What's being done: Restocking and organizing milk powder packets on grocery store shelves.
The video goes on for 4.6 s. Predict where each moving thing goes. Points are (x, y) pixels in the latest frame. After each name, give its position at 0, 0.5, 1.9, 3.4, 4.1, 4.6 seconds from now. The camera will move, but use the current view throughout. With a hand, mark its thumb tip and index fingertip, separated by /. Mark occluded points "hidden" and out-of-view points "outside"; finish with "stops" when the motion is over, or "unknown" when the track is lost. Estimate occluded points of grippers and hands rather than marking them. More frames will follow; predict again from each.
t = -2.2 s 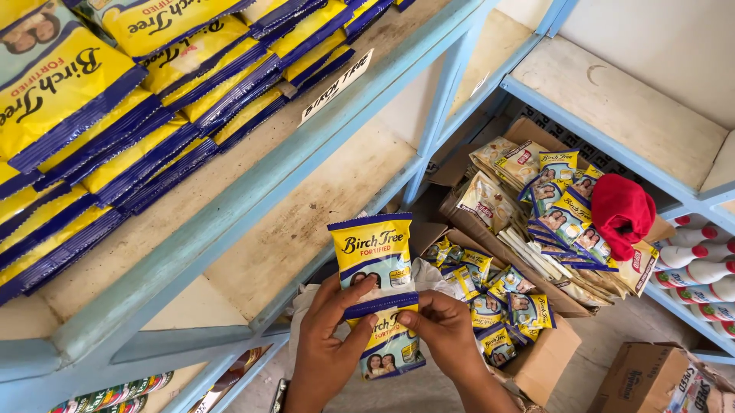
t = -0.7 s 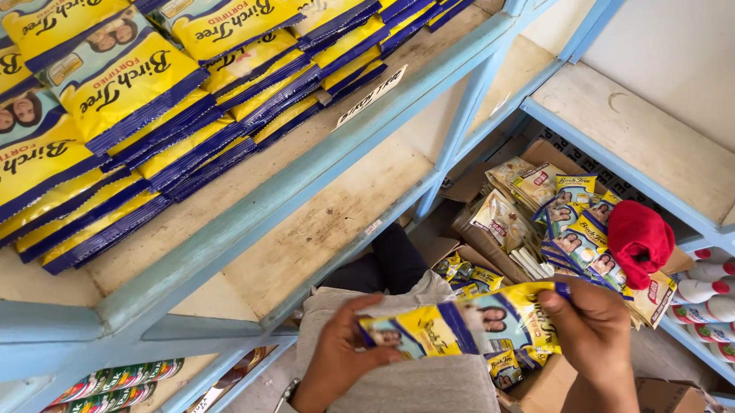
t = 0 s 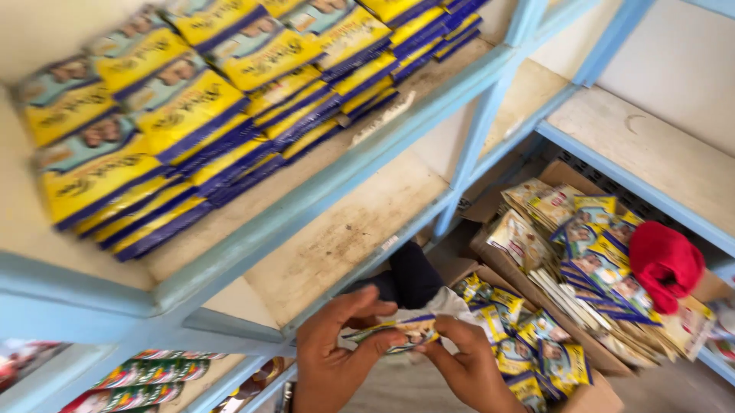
yellow Birch Tree twin milk packet: (396, 333) (379, 307) (146, 163) (69, 128) stops
left hand: (400, 341)/(374, 298) (367, 333)/(350, 300) (232, 319)/(147, 252) (243, 284)/(197, 256) (497, 315)/(504, 306) (492, 313)/(499, 308)
right hand: (419, 351)/(425, 331) (404, 329)/(400, 298) (172, 190)/(123, 173) (242, 225)/(216, 203) (544, 324)/(544, 320) (492, 333)/(493, 339)

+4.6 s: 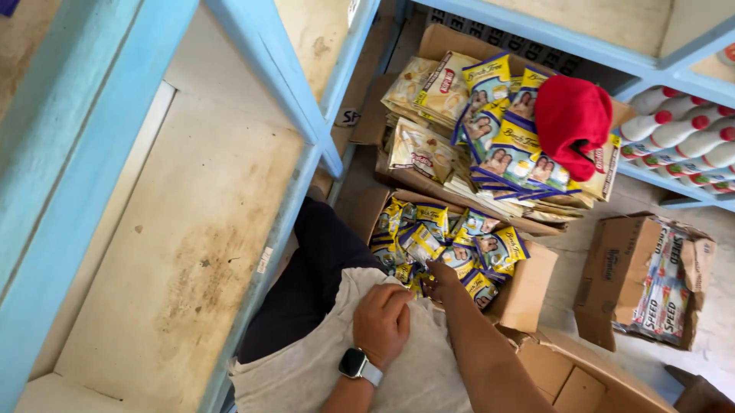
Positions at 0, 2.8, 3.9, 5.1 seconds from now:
yellow Birch Tree twin milk packet: hidden outside (307, 402) outside
single yellow milk sachet: hidden hidden (227, 344) (185, 385)
left hand: (405, 302)/(410, 294) outside (244, 347)/(225, 318) outside
right hand: (428, 258)/(431, 264) outside (315, 367)/(319, 380) outside/(302, 396)

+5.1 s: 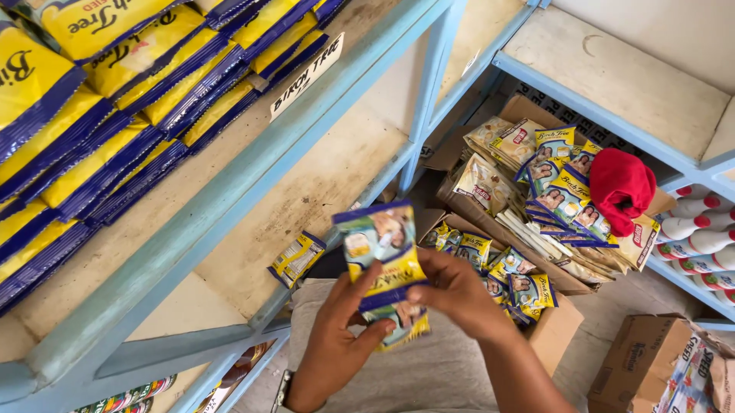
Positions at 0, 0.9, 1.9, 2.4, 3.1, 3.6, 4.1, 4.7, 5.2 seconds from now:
yellow Birch Tree twin milk packet: (385, 275) (423, 264) (427, 281) (422, 287) (412, 256) (348, 295) (210, 350) outside outside
left hand: (391, 325)/(383, 268) (401, 327)/(415, 303) (405, 306)/(405, 282) (408, 312)/(413, 288) (395, 272)/(407, 221) (324, 265)/(310, 187) (143, 329)/(103, 281) (192, 303)/(103, 249) (40, 305)/outside
right hand: (416, 286)/(404, 264) (448, 253)/(428, 248) (447, 275)/(431, 267) (447, 276)/(430, 286) (417, 296)/(416, 259) (413, 267)/(437, 246) (326, 268)/(301, 244) (91, 105)/(25, 39) outside

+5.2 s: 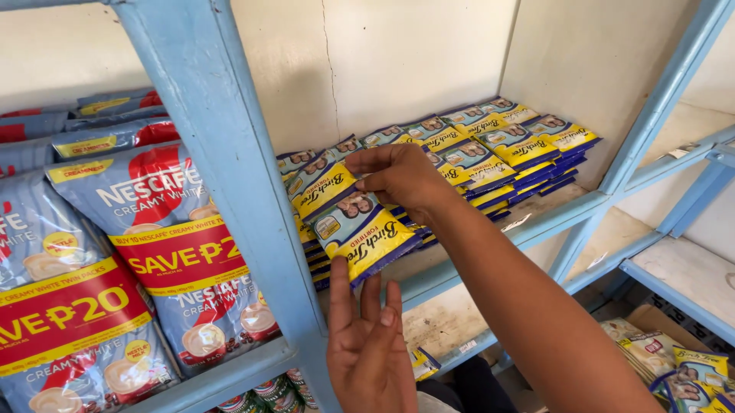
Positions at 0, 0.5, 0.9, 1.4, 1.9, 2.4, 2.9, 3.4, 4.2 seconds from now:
yellow Birch Tree twin milk packet: (347, 213) (335, 202) (319, 192) (313, 187) (324, 214) stops
left hand: (390, 316)/(344, 265) (388, 300)/(337, 255) (383, 284)/(328, 245) (385, 280)/(324, 241) (450, 348)/(384, 285) outside outside outside outside
right hand: (360, 185)/(348, 164) (362, 239)/(338, 202) (360, 230)/(334, 204) (356, 230)/(330, 206) (444, 304)/(423, 269) outside outside outside outside

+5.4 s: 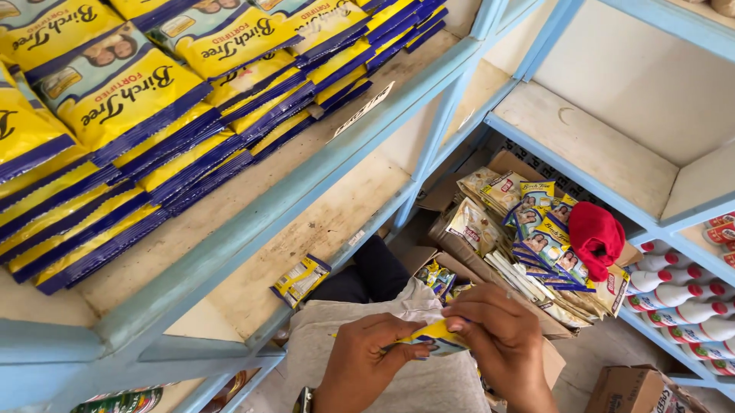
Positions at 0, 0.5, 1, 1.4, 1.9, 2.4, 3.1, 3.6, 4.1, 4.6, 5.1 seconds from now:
yellow Birch Tree twin milk packet: (434, 336) (443, 335) (414, 313) (385, 325) (398, 302) (375, 324) (433, 298) (388, 329) (407, 258) (160, 107) (100, 73)
left hand: (425, 350)/(421, 328) (419, 360)/(408, 348) (366, 335)/(361, 323) (390, 332)/(380, 308) (380, 322)/(369, 311) (393, 327)/(383, 313) (400, 353)/(412, 329) (381, 338)/(374, 291) (399, 351)/(382, 269) (257, 248)/(131, 136) (203, 204)/(112, 137)
right hand: (450, 321)/(451, 311) (491, 292)/(497, 293) (476, 266)/(476, 262) (395, 333)/(395, 325) (402, 315)/(402, 290) (387, 325)/(396, 302) (441, 224)/(449, 221) (440, 293)/(424, 290) (429, 266)/(431, 217) (226, 104)/(164, 28) (138, 36)/outside

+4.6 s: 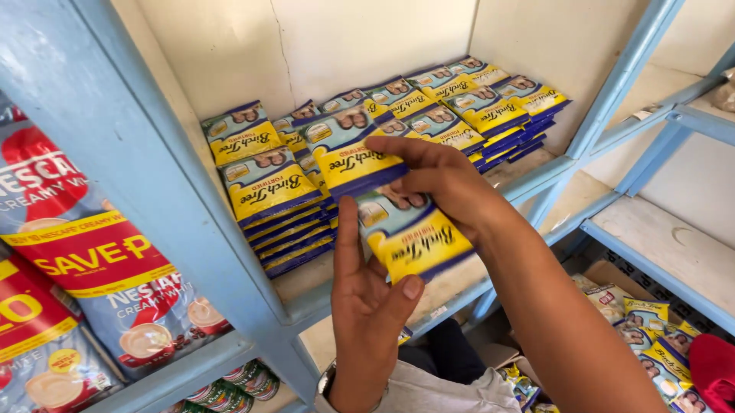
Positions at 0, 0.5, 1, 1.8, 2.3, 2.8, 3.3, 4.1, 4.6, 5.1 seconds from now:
yellow Birch Tree twin milk packet: (381, 189) (350, 169) (344, 156) (329, 136) (343, 143) hidden hidden hidden hidden hidden
left hand: (418, 277)/(354, 202) (387, 245)/(337, 200) (384, 227)/(334, 187) (389, 226)/(338, 190) (428, 302)/(377, 253) (562, 391)/(564, 364) outside outside outside (559, 410)/(553, 392)
right hand: (398, 189)/(372, 145) (361, 148)/(346, 120) (411, 189)/(394, 167) (382, 174)/(374, 159) (446, 253)/(446, 228) (550, 339)/(560, 327) outside outside outside outside

